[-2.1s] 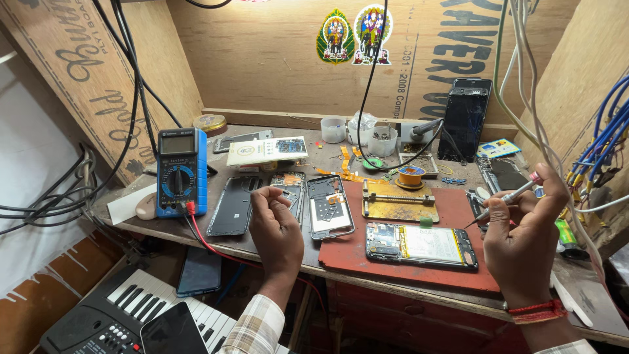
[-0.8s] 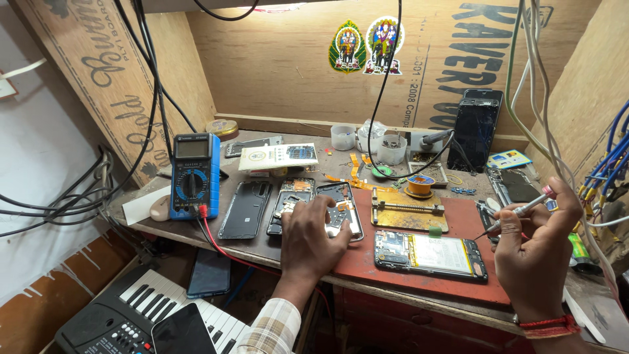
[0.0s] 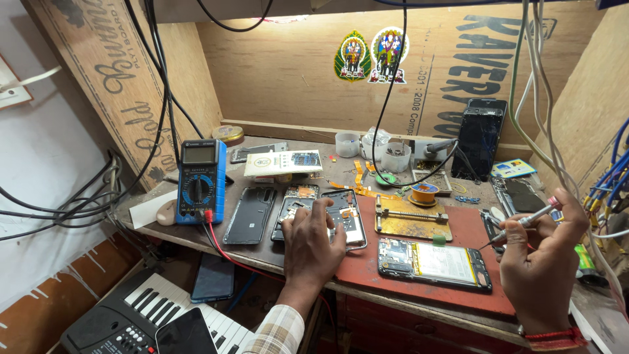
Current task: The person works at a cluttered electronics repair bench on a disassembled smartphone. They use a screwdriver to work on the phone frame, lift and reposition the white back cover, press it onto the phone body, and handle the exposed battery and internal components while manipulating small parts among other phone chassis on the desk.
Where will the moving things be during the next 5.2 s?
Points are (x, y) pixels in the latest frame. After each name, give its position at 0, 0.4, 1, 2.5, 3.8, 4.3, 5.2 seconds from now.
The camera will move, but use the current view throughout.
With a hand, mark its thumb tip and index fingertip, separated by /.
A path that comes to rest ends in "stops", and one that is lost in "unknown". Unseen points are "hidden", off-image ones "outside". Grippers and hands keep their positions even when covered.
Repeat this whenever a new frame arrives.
left hand: (339, 227)/(331, 205) (348, 233)/(332, 203) (343, 233)/(332, 202) (319, 224)/(330, 223) (333, 226)/(339, 219) (381, 248)/(352, 236) (352, 238)/(343, 235)

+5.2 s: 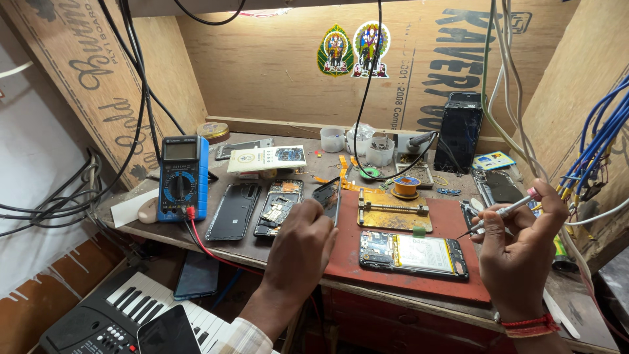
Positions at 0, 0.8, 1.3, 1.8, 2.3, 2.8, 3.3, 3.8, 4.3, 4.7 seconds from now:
silver precision screwdriver with pink cap: (500, 213) (499, 214) (498, 214) (514, 217) (499, 218) (409, 254) (463, 236) (451, 244) stops
black and silver phone midframe: (328, 202) (312, 202) (311, 203) (322, 207) (332, 218) (377, 231) (414, 227) (411, 251) stops
left hand: (336, 232)/(328, 229) (267, 226)/(273, 224) (270, 232)/(275, 232) (283, 238)/(290, 233) (306, 263)/(309, 260) (382, 307)/(382, 298) (334, 250)/(331, 240) (329, 229)/(329, 207) (331, 229)/(328, 207) (335, 232)/(330, 210)
right hand: (489, 210)/(534, 183) (485, 212)/(530, 183) (485, 212)/(529, 183) (498, 217)/(550, 192) (498, 215)/(501, 191) (365, 269)/(398, 261) (437, 268)/(428, 212) (444, 280)/(423, 229) stops

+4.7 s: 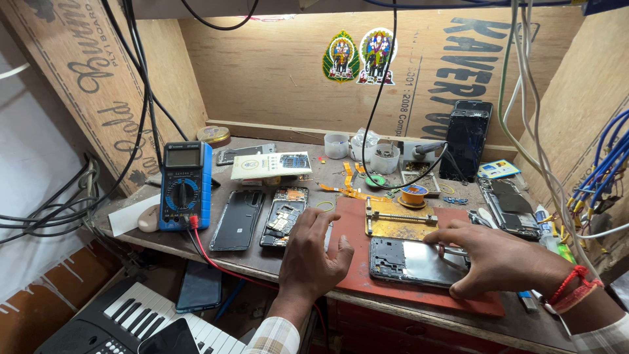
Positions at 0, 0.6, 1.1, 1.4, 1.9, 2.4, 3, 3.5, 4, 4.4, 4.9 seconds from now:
silver precision screwdriver with pink cap: (454, 252) (455, 253) (455, 252) (455, 251) (455, 252) (455, 249) (423, 237) (420, 237) (467, 232) (453, 227) (411, 263)
black and silver phone midframe: (417, 262) (417, 263) (417, 263) (417, 262) (417, 262) (415, 261) (382, 234) (385, 234) (418, 226) (403, 220) (373, 203)
left hand: (341, 240)/(335, 217) (339, 239)/(335, 217) (373, 260)/(345, 219) (375, 265)/(345, 217) (374, 266)/(346, 218) (368, 250)/(342, 216) (317, 227)/(303, 193) (316, 227)/(304, 194) (315, 226)/(305, 194) (327, 229)/(315, 211) (327, 232)/(314, 207)
right hand: (454, 293)/(425, 240) (455, 294)/(427, 243) (454, 293)/(427, 242) (454, 294)/(428, 243) (454, 294)/(425, 243) (451, 290)/(431, 237) (397, 265)/(416, 220) (395, 258)/(414, 211) (441, 253)/(448, 214) (424, 229)/(425, 218) (411, 201)/(370, 224)

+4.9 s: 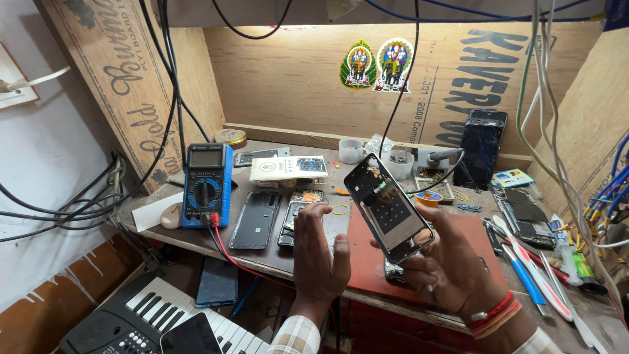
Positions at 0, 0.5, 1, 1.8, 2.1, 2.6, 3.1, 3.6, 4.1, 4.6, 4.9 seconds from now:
silver precision screwdriver with pink cap: (425, 267) (366, 276) (367, 271) (394, 283) (400, 259) (397, 268) (407, 282) (387, 283) (535, 208) (537, 218) (536, 217)
black and silver phone midframe: (388, 207) (361, 215) (354, 216) (359, 224) (360, 216) (357, 221) (359, 217) stops
left hand: (342, 235)/(329, 209) (352, 238)/(327, 202) (348, 238)/(334, 224) (331, 235)/(324, 212) (330, 234)/(324, 211) (328, 235)/(324, 211) (325, 235)/(320, 211) (323, 234)/(318, 211) (332, 233)/(332, 233) (329, 229)/(324, 228) (333, 239)/(328, 242)
right hand: (425, 206)/(384, 228) (387, 219)/(355, 230) (377, 217)/(355, 213) (388, 238)/(377, 251) (394, 225)/(380, 225) (390, 232)/(378, 239) (392, 244)/(386, 239) (366, 252)/(363, 240) (520, 216)/(553, 180) (519, 212)/(542, 201) (519, 212)/(542, 199)

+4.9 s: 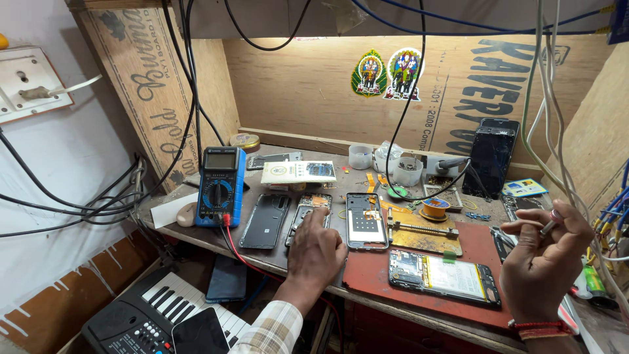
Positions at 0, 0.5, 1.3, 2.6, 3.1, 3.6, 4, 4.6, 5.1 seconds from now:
silver precision screwdriver with pink cap: (546, 228) (541, 228) (524, 229) (524, 231) (520, 231) (518, 231) (515, 232) (512, 234) (521, 243)
white phone back cover with dark inner side: (264, 221) (264, 221) (264, 221) (264, 221) (264, 221) (264, 221) (264, 221) (271, 214) (290, 187)
left hand: (341, 243)/(335, 246) (352, 221)/(347, 222) (273, 198)/(271, 204) (341, 213)/(336, 210) (341, 207)/(344, 209) (347, 215)/(350, 205) (345, 202)/(347, 194) (283, 225)/(258, 204) (294, 207)/(279, 190)
right hand: (529, 223)/(553, 210) (524, 224)/(547, 209) (530, 223)/(520, 211) (528, 238)/(533, 200) (524, 239)/(530, 201) (518, 238)/(525, 202) (521, 238)/(521, 207) (500, 222)/(519, 205) (511, 221)/(520, 210)

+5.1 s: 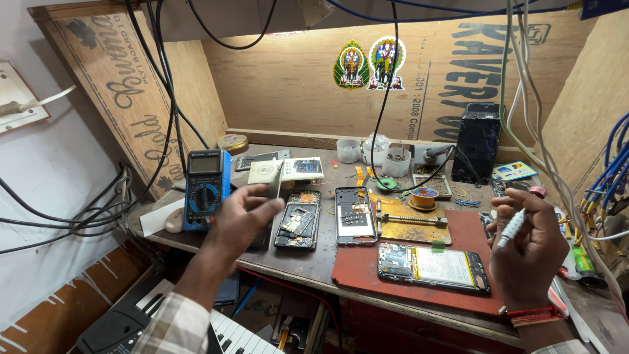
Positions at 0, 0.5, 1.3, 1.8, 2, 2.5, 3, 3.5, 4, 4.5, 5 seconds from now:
silver precision screwdriver with pink cap: (512, 227) (513, 241) (474, 247) (487, 244) (493, 261) (492, 277) (490, 278) (487, 278) (488, 277) (486, 277) (482, 280)
white phone back cover with dark inner side: (274, 187) (357, 227) (414, 221) (422, 215) (432, 254) (434, 265) stops
left hand: (284, 206)/(268, 190) (360, 253)/(343, 189) (387, 256)/(369, 197) (359, 240)/(362, 224) (362, 240)/(365, 226) (362, 245)/(375, 237) (371, 256)/(380, 251) (378, 255)/(382, 249) stops
right hand: (501, 206)/(509, 194) (470, 226)/(490, 193) (428, 264)/(445, 196) (440, 256)/(461, 195) (460, 281)/(461, 223) (462, 295)/(468, 228) (460, 294)/(466, 230) (458, 292)/(464, 229) (459, 286)/(465, 229) (459, 287)/(460, 233) (463, 290)/(458, 239)

